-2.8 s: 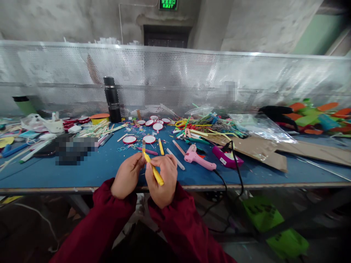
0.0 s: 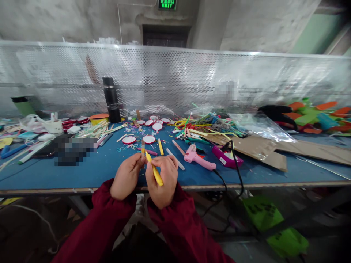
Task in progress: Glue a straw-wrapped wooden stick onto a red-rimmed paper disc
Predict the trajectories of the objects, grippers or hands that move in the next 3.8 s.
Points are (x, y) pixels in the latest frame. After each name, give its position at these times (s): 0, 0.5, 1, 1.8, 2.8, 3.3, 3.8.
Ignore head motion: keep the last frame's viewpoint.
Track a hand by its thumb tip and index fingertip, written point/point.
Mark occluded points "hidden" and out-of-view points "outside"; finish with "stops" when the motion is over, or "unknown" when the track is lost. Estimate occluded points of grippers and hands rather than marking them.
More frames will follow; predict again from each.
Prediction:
yellow marker: (154, 169) (153, 170) (153, 170) (157, 165) (155, 162) (155, 161) (158, 161)
flat wooden stick: (143, 150) (143, 149) (143, 149) (143, 150) (142, 156) (142, 158) (148, 155)
right hand: (151, 163)/(151, 166) (150, 163)/(150, 166) (150, 163)/(150, 166) (153, 160)/(151, 158) unknown

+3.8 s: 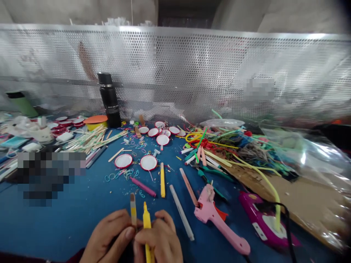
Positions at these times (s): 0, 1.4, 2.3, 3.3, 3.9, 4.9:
yellow marker: (148, 234) (150, 234) (152, 262) (150, 233) (154, 232) (154, 228)
flat wooden stick: (134, 216) (137, 211) (125, 210) (132, 212) (136, 214) (133, 218)
left hand: (132, 230)/(144, 228) (134, 226)/(139, 223) (127, 221)/(127, 232) (132, 223)/(133, 237) unknown
right hand: (144, 232)/(138, 245) (148, 228)/(140, 228) (148, 251)/(139, 231) (135, 231)/(138, 220) (138, 228)/(143, 217) (137, 226)/(145, 217)

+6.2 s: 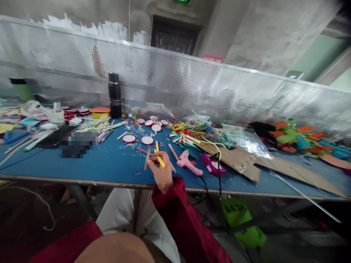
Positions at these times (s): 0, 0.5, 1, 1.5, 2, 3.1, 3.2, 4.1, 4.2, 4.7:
yellow marker: (160, 159) (160, 160) (159, 160) (158, 146) (152, 145) (154, 151) stops
flat wooden stick: (147, 159) (148, 160) (148, 161) (148, 145) (143, 146) (139, 151) stops
right hand: (149, 161)/(156, 157) (150, 160)/(156, 157) (151, 162)/(156, 157) (150, 146)/(154, 141) (147, 145)/(149, 141) (152, 145)/(152, 150) stops

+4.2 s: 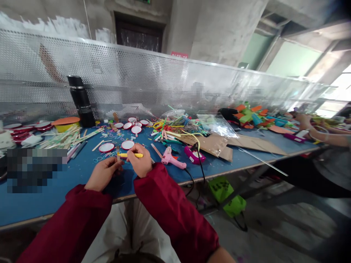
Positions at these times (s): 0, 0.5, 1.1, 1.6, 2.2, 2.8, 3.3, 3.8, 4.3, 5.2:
right hand: (130, 150)/(131, 155) (132, 150)/(132, 155) (133, 150)/(133, 155) (131, 150)/(132, 155) (132, 150)/(133, 155) (132, 151)/(132, 156) (132, 152)/(133, 156) (130, 152)/(131, 157) (129, 153)/(130, 157) (124, 155)/(127, 149)

